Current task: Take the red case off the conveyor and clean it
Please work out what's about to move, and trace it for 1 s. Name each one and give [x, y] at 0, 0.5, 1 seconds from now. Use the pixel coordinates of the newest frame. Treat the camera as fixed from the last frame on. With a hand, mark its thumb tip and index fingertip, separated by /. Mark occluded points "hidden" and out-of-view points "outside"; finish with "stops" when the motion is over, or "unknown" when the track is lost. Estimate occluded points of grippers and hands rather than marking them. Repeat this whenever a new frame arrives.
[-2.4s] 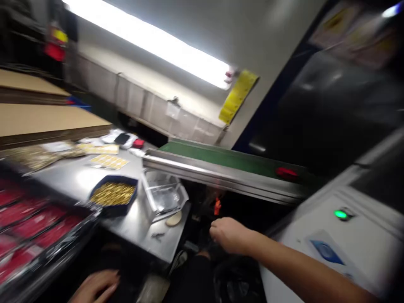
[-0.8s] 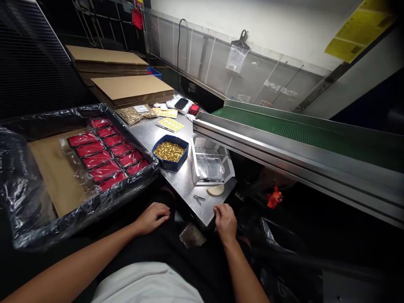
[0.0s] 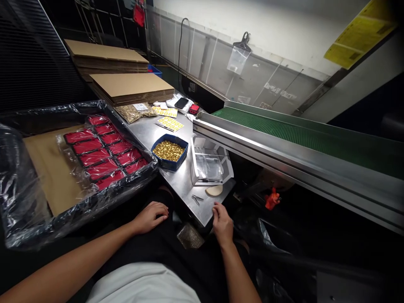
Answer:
right hand: [219, 209]/[218, 209] [226, 210]/[226, 212] [240, 211]/[239, 210]

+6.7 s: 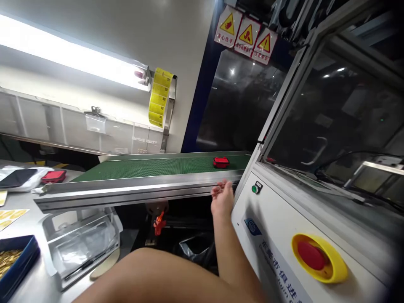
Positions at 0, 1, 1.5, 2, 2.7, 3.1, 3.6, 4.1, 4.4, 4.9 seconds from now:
red and black plastic case: [221, 162] [221, 162] [180, 193] [71, 274] outside outside outside outside outside outside
beige half-round scraper: [105, 265] [105, 265] [105, 265] [106, 268] [109, 271] [128, 274] [101, 295] outside outside outside
right hand: [230, 184]/[223, 183] [206, 164]/[209, 161] unknown

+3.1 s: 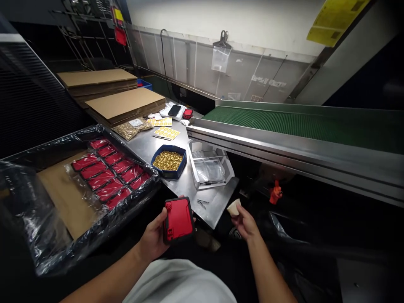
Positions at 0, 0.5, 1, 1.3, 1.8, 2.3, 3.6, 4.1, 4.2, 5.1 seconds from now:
red and black plastic case: [179, 220] [193, 224] [194, 234] [193, 237] [198, 236] [192, 234] [192, 236] [194, 241] [194, 241] [178, 236]
beige half-round scraper: [234, 208] [233, 220] [214, 231] [220, 240] [216, 250] [232, 205] [215, 197] stops
left hand: [166, 208]/[184, 207] [181, 204]/[199, 209] [187, 211]/[201, 216] [189, 213]/[201, 215] [191, 210]/[208, 223] [182, 208]/[206, 214] [198, 276]/[202, 213] [199, 270]/[201, 219] [198, 267]/[202, 222] [175, 267]/[186, 208]
right hand: [233, 205]/[233, 208] [223, 221]/[224, 215] [205, 237]/[203, 229] [206, 240]/[203, 230] [207, 247]/[204, 237] [229, 203]/[232, 202] [205, 230]/[204, 216] [216, 209]/[211, 211] [211, 209]/[209, 208] [195, 201]/[195, 198]

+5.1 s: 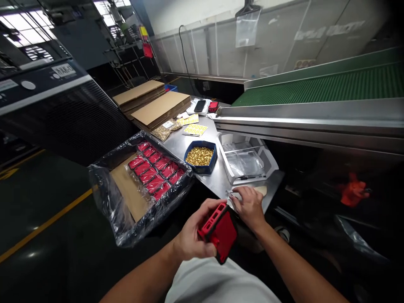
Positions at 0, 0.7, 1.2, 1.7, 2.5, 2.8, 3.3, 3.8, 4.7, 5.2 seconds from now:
red and black plastic case: [219, 231] [225, 243] [224, 244] [226, 246] [221, 246] [216, 242] [200, 252] [202, 250] [217, 251] [218, 258]
metal nail clipper: [232, 194] [256, 225] [251, 232] [250, 235] [263, 215] [263, 219] [267, 222] [262, 224] [209, 234] [208, 236]
left hand: [220, 264]/[224, 203] [228, 262]/[234, 217] [226, 264]/[234, 219] [226, 263]/[237, 220] [228, 273]/[230, 228] [224, 270]/[223, 227] [209, 236]/[200, 232] [209, 220]/[217, 231] [203, 205]/[223, 216] [206, 208]/[225, 222]
right hand: [231, 195]/[231, 191] [264, 229]/[261, 213] [259, 232]/[257, 222] [266, 242]/[259, 224] [268, 219]/[269, 207] [262, 222]/[264, 217] [265, 223]/[267, 216] [261, 227]/[262, 223] [216, 239]/[214, 234] [220, 240]/[216, 239]

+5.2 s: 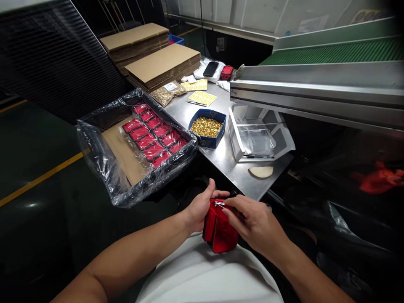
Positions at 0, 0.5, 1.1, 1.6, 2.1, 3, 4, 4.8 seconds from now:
red and black plastic case: [220, 226] [220, 219] [224, 219] [225, 223] [229, 225] [246, 223] [246, 217] [251, 224]
metal nail clipper: [222, 205] [224, 207] [231, 201] [222, 203] [244, 204] [259, 194] [279, 184] [264, 194]
left hand: [212, 180]/[230, 195] [206, 175]/[229, 187] [208, 176]/[230, 187] [209, 177]/[233, 192] [212, 177]/[236, 192] [234, 211]/[248, 200] [248, 238]/[239, 211] [254, 207]/[238, 217]
right hand: [228, 211]/[222, 210] [223, 212]/[222, 212] [233, 211]/[231, 202] [232, 213]/[224, 200] [250, 218]/[249, 201] [265, 195]/[255, 203] [285, 186]/[271, 189] [270, 195]/[260, 197]

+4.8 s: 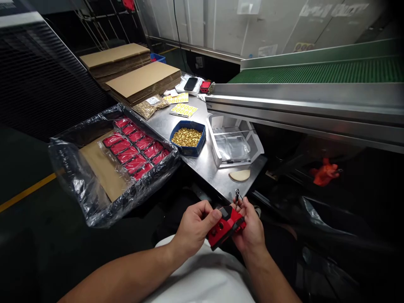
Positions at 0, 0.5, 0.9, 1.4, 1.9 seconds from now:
red and black plastic case: [225, 227] [228, 227] [234, 217] [227, 231] [219, 221]
metal nail clipper: [238, 197] [239, 197] [261, 189] [246, 199] [241, 187]
left hand: [222, 211]/[212, 222] [222, 220]/[218, 226] [225, 235]/[219, 219] [228, 225]/[224, 215] [228, 259]/[225, 199]
right hand: [243, 197]/[235, 200] [247, 195]/[238, 198] [267, 193]/[255, 195] [250, 210]/[242, 203] [237, 193]/[239, 186]

